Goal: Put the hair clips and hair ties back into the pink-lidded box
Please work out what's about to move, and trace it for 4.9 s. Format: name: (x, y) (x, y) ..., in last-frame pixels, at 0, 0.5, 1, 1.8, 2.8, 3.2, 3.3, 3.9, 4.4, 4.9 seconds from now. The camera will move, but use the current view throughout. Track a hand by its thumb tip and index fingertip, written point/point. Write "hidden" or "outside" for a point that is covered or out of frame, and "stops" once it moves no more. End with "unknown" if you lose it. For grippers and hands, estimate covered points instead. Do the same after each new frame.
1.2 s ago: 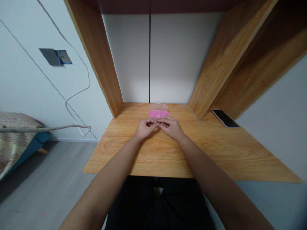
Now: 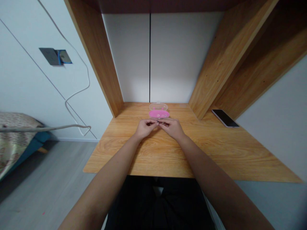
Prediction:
small dark hair tie: (159, 122) (159, 122) (160, 120) hidden (158, 113) stops
left hand: (160, 124)/(159, 124) (160, 124)/(159, 125) (157, 119)/(157, 122) (149, 117)/(150, 117) (157, 122)/(149, 107) (157, 123)/(149, 108) (157, 123)/(149, 108) (156, 121)/(153, 111) (157, 121)/(153, 111) (159, 122)/(154, 112)
right hand: (159, 124)/(157, 121) (159, 125)/(157, 121) (161, 121)/(160, 120) (156, 112)/(160, 112) (163, 120)/(172, 105) (164, 120)/(173, 103) (164, 120)/(171, 103) (163, 120)/(162, 113) (163, 123)/(162, 113) (162, 122)/(162, 114)

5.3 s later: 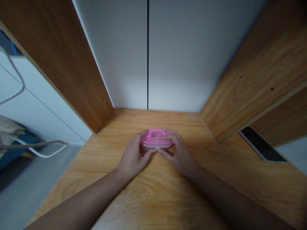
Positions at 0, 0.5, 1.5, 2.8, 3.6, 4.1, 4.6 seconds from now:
clear plastic box with pink-handled lid: (157, 141) (157, 141) (162, 142) (196, 130) hidden hidden (214, 132)
pink oval tray: (157, 139) (157, 140) (162, 140) (196, 129) hidden hidden (214, 129)
left hand: (154, 150)/(149, 132) (153, 149)/(148, 132) (153, 152)/(148, 129) (139, 141)/(141, 139) (138, 143)/(142, 140) (169, 215)/(189, 220) unknown
right hand: (161, 149)/(162, 138) (162, 148)/(162, 139) (164, 176)/(153, 173) (174, 138)/(182, 125) unknown

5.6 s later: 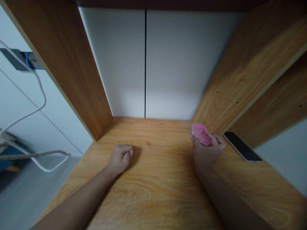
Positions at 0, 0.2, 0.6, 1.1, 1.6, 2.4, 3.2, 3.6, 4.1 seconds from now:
clear plastic box with pink-handled lid: (201, 135) (199, 136) (175, 130) (152, 148) (152, 154) (151, 154) (154, 151) stops
pink oval tray: (201, 134) (200, 134) (176, 127) (152, 146) (153, 151) (151, 151) (153, 152) (153, 149) (153, 148)
small dark hair tie: hidden hidden (177, 123) (150, 140) (152, 147) hidden hidden (153, 144) (152, 143)
left hand: (127, 155)/(129, 161) (128, 156)/(129, 162) (132, 152)/(135, 153) (146, 158)/(143, 139) (149, 166)/(143, 150) (154, 166)/(148, 144) (150, 164)/(146, 141) (149, 161)/(140, 135) (147, 160)/(141, 135)
right hand: (196, 135)/(205, 131) (195, 136)/(204, 133) (181, 139)/(184, 129) (166, 157)/(161, 146) (160, 163)/(157, 151) (161, 162)/(152, 147) (166, 155)/(163, 154) (164, 153)/(166, 137) (160, 157)/(160, 139)

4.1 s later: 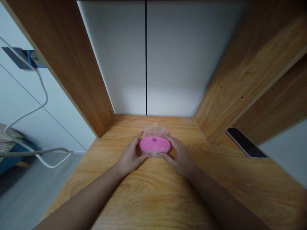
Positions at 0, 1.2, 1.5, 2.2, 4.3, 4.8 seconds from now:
clear plastic box with pink-handled lid: (155, 146) (155, 140) (157, 142) (164, 138) (166, 138) (166, 138)
pink oval tray: (155, 144) (151, 148) (146, 151) (132, 136) (123, 132) (124, 133)
small dark hair tie: (154, 139) (150, 141) (146, 145) (131, 132) (130, 146) (130, 146)
bunch of small pale hair ties: (160, 149) (155, 153) (150, 158) (134, 139) (139, 143) (139, 143)
bunch of hair clips and hair ties: hidden hidden (164, 150) (163, 141) (165, 141) (166, 141)
left hand: (150, 155)/(143, 132) (141, 148)/(143, 137) (136, 142)/(139, 139) (123, 136)/(126, 132) (125, 136)/(119, 128) (126, 137)/(121, 128)
right hand: (162, 153)/(162, 135) (161, 158)/(162, 142) (157, 162)/(158, 143) (167, 148)/(168, 146) (174, 140)/(181, 131) (168, 143)/(176, 130)

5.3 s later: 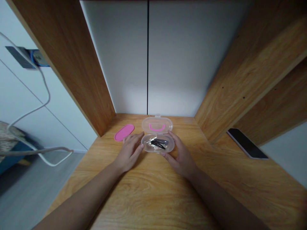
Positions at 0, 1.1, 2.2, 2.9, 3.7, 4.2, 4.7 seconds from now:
clear plastic box with pink-handled lid: (157, 141) (158, 143) (159, 139) (166, 132) (162, 134) stops
bunch of hair clips and hair ties: (158, 143) hidden (157, 159) stops
left hand: (143, 144)/(145, 135) (146, 153)/(150, 138) (143, 145)/(144, 132) (142, 143)/(145, 135) (145, 149)/(151, 145) (151, 159)/(156, 158) (149, 155)/(154, 156)
right hand: (163, 151)/(168, 131) (172, 147)/(170, 139) (166, 152)/(165, 139) (172, 141)/(174, 129) (172, 141)/(168, 133) (171, 142)/(169, 132) (169, 144)/(171, 129)

